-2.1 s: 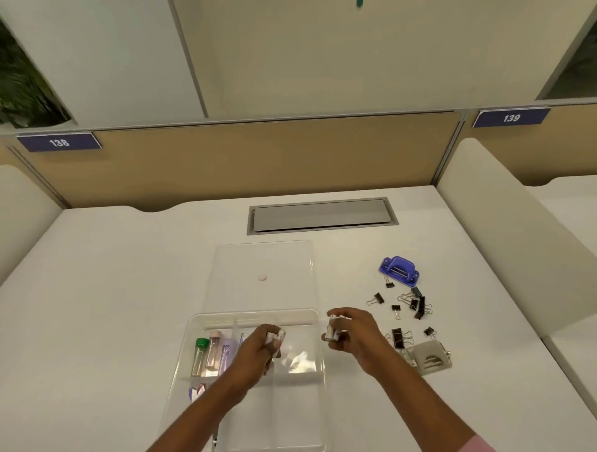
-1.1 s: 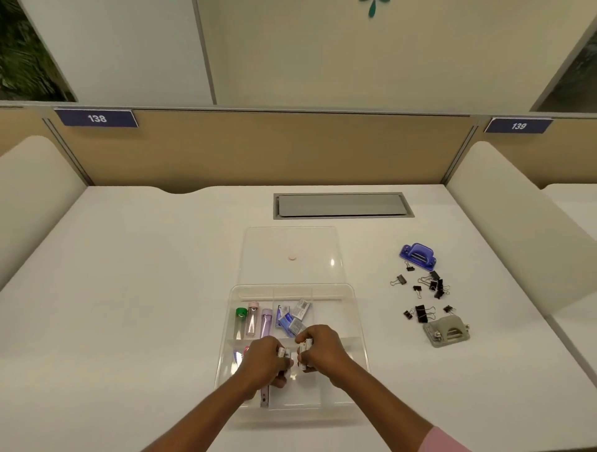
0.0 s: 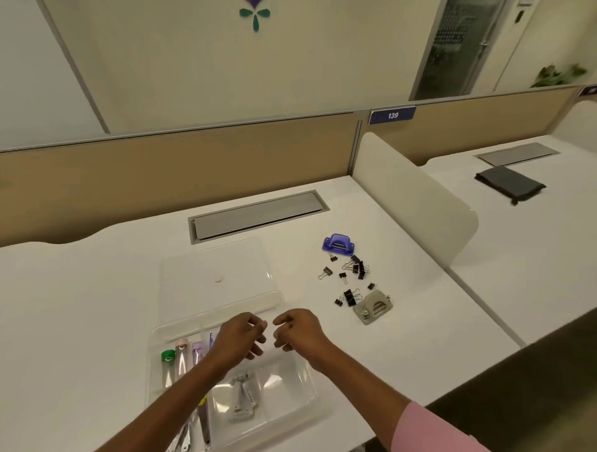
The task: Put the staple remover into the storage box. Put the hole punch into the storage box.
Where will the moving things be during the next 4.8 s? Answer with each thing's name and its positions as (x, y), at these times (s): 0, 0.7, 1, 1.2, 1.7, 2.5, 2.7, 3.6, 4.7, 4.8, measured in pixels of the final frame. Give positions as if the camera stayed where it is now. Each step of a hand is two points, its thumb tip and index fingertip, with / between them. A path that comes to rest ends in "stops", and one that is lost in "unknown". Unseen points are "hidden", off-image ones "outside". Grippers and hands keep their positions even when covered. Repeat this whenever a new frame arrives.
blue hole punch: (339, 245) (339, 245) (339, 245) (343, 245) (341, 247) (343, 245) (339, 249) (314, 277) (274, 307) (269, 310)
grey hole punch: (373, 307) (373, 307) (373, 307) (373, 307) (373, 307) (368, 309) (367, 309) (379, 318) (361, 321) (348, 320)
left hand: (264, 321)/(264, 328) (334, 254)/(331, 261) (341, 239)/(332, 241) (348, 238)/(333, 239) (357, 244)/(331, 238) (357, 254)/(339, 232) (355, 259)/(337, 236) (330, 294)/(313, 263) (283, 328)/(272, 293) (280, 332)/(268, 295)
right hand: (279, 337)/(275, 327) (350, 268)/(349, 265) (366, 260)/(364, 259) (372, 261)/(370, 262) (363, 263)/(372, 267) (361, 287)/(384, 288) (361, 289)/(384, 289) (370, 299)/(378, 293) (356, 303)/(350, 300) (342, 299)/(337, 295)

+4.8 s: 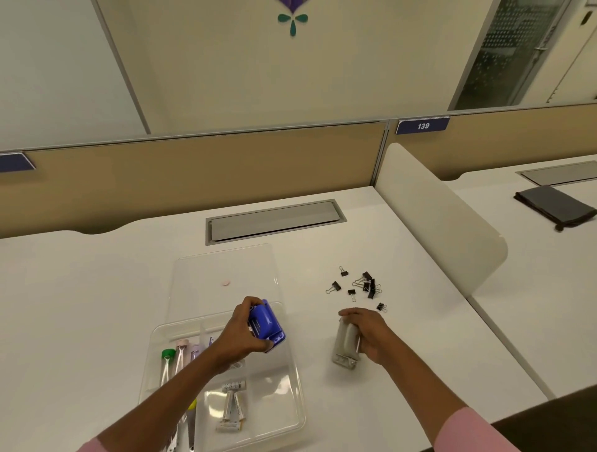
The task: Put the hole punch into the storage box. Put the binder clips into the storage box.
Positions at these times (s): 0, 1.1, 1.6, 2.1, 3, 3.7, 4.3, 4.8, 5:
blue hole punch: (266, 323) (258, 338) (256, 336) (256, 340) (255, 332) stops
grey hole punch: (347, 343) (275, 336) (266, 332) (265, 348) (270, 330) stops
bunch of small black binder clips: (341, 289) (341, 289) (341, 289) (341, 289) (341, 289) (341, 289) (341, 318) (337, 291) (334, 288)
bunch of black binder clips: (371, 292) (371, 292) (371, 292) (371, 292) (371, 292) (371, 292) (361, 311) (377, 302) (379, 302)
left hand: (274, 348)/(266, 308) (263, 360)/(258, 321) (265, 358)/(257, 318) (266, 357)/(258, 329) (317, 300)/(315, 287) (349, 325)/(349, 301) (344, 321)/(342, 312) (336, 296)/(347, 288) (336, 290)/(338, 283)
right hand: (344, 320)/(339, 315) (268, 307)/(266, 306) (260, 334)/(262, 310) (256, 329)/(256, 342) (330, 294)/(327, 289) (366, 301)/(370, 294) (353, 323)/(357, 308) (376, 309)/(371, 300) (384, 297)/(391, 294)

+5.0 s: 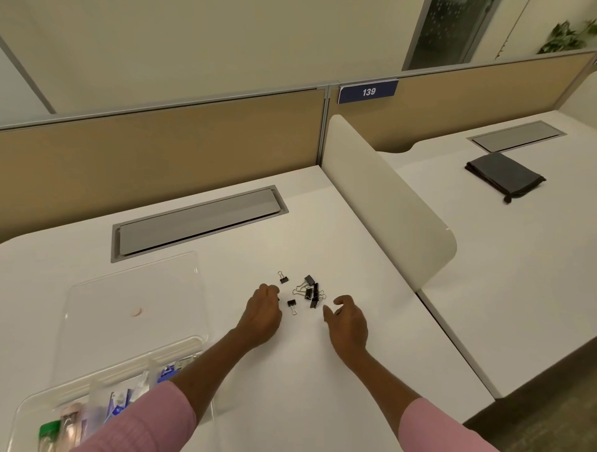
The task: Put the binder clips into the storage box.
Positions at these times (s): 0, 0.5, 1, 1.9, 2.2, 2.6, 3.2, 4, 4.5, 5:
bunch of small black binder clips: (272, 299) (272, 299) (281, 305) (285, 298) (282, 297) (282, 294) (284, 282) (285, 280) (278, 285) (270, 291)
bunch of black binder clips: (319, 318) (325, 316) (330, 316) (316, 293) (313, 292) (319, 298) (329, 288) (316, 290) (309, 291) (308, 299)
left hand: (271, 307)/(275, 295) (281, 299)/(270, 294) (282, 302)/(275, 300) (297, 311)/(285, 307) (288, 313)/(283, 309) (290, 294)/(285, 293) (292, 275)/(283, 291) (296, 280)/(282, 270) (288, 279)/(280, 282) (283, 284)/(278, 293)
right hand: (326, 309)/(334, 304) (323, 316)/(326, 313) (323, 300)/(322, 304) (303, 295)/(320, 288) (307, 291)/(318, 288) (319, 296)/(322, 299) (324, 273)/(324, 278) (305, 285)/(316, 286) (307, 289)/(309, 283) (301, 291)/(301, 289)

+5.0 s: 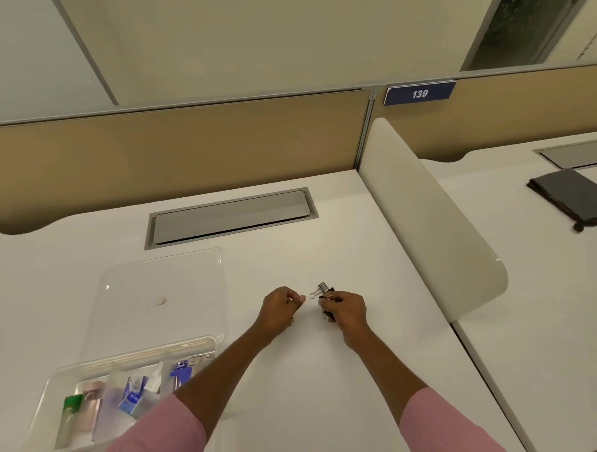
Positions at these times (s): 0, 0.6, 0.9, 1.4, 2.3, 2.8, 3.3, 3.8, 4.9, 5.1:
bunch of small black binder clips: (289, 300) (199, 371) (180, 403) (180, 449) outside stops
bunch of black binder clips: (328, 312) (245, 367) (220, 405) (202, 426) outside stops
black binder clip: (322, 288) (322, 288) (322, 288) (322, 288) (322, 288) (322, 288) (322, 288) (323, 287) (268, 310) (237, 346)
black binder clip: (330, 296) (330, 296) (330, 296) (330, 296) (330, 296) (330, 296) (330, 296) (332, 291) (294, 315) (264, 346)
left hand: (303, 295)/(297, 304) (207, 366)/(203, 380) (178, 409)/(177, 424) (165, 432)/(168, 435) (161, 425)/(174, 432) (203, 371)/(210, 376) (291, 309)/(295, 303) (319, 286)/(322, 273) (269, 312)/(266, 312) (239, 351)/(237, 348)
right hand: (321, 304)/(321, 302) (216, 369)/(220, 368) (180, 414)/(182, 415) (168, 445)/(169, 440) (202, 439)/(182, 435) (231, 391)/(227, 379) (315, 316)/(312, 308) (333, 297)/(338, 287) (290, 324)/(294, 319) (259, 361)/(261, 354)

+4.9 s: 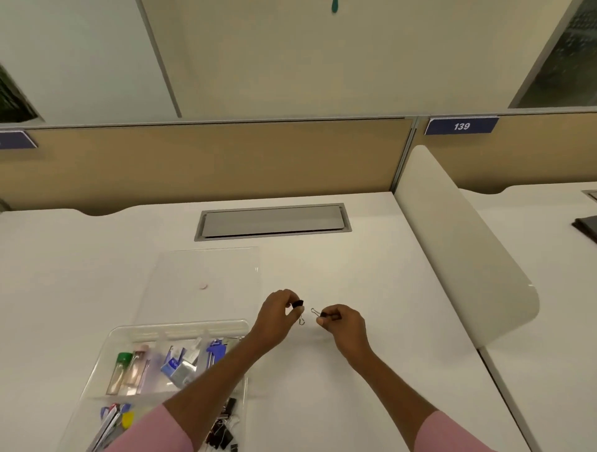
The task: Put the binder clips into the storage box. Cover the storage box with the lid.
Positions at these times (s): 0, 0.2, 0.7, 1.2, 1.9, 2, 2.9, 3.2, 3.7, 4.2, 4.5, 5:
black binder clip: (298, 306) (268, 332) (221, 400) (203, 426) (203, 426) (203, 426) (203, 426) (203, 426) (203, 426) (203, 426) hidden hidden
black binder clip: (322, 314) (292, 337) (241, 397) (228, 404) (228, 404) (228, 404) (228, 404) (228, 404) (228, 404) (228, 404) hidden hidden
clear plastic lid: (203, 286) (203, 286) (203, 286) (203, 286) (203, 286) (203, 286) (202, 286) (198, 273) (168, 301) (152, 359) (156, 382) (167, 398)
left hand: (300, 306)/(298, 305) (271, 335)/(269, 332) (222, 411)/(221, 397) (195, 415)/(198, 392) (163, 305)/(154, 329) (163, 293)/(147, 316) (165, 272)/(147, 281) (145, 258)/(127, 264) (86, 289)/(92, 287) (74, 357)/(93, 361) (78, 396)/(85, 386) (89, 413)/(86, 397)
right hand: (318, 320)/(322, 316) (288, 347)/(290, 341) (226, 415)/(232, 402) (212, 413)/(223, 403) (220, 305)/(224, 323) (221, 295)/(227, 312) (230, 259)/(253, 270) (237, 245)/(261, 254) (257, 264)/(224, 286) (205, 384)/(213, 338) (199, 412)/(222, 365) (218, 434)/(234, 387)

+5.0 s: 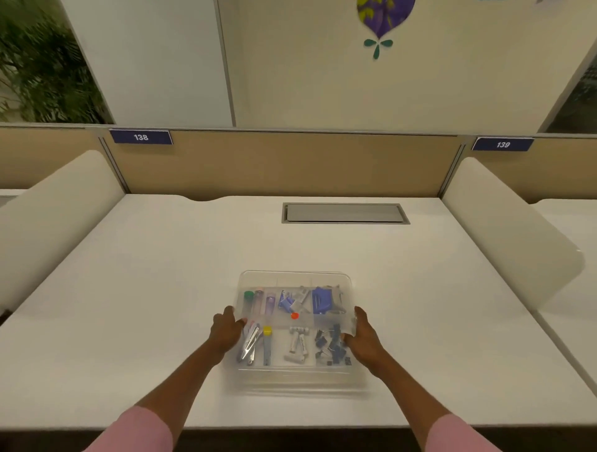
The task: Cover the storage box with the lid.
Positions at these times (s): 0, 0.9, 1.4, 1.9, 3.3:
clear plastic lid: (295, 318) (294, 317) (295, 318) (295, 317) (307, 305)
left hand: (244, 319)/(234, 313) (269, 287)/(251, 266) (277, 292)/(259, 273) (277, 289)/(259, 271) (291, 322)/(267, 308)
right hand: (344, 336)/(350, 309) (318, 294)/(332, 276) (315, 286)/(327, 269) (316, 284)/(328, 270) (334, 324)/(341, 303)

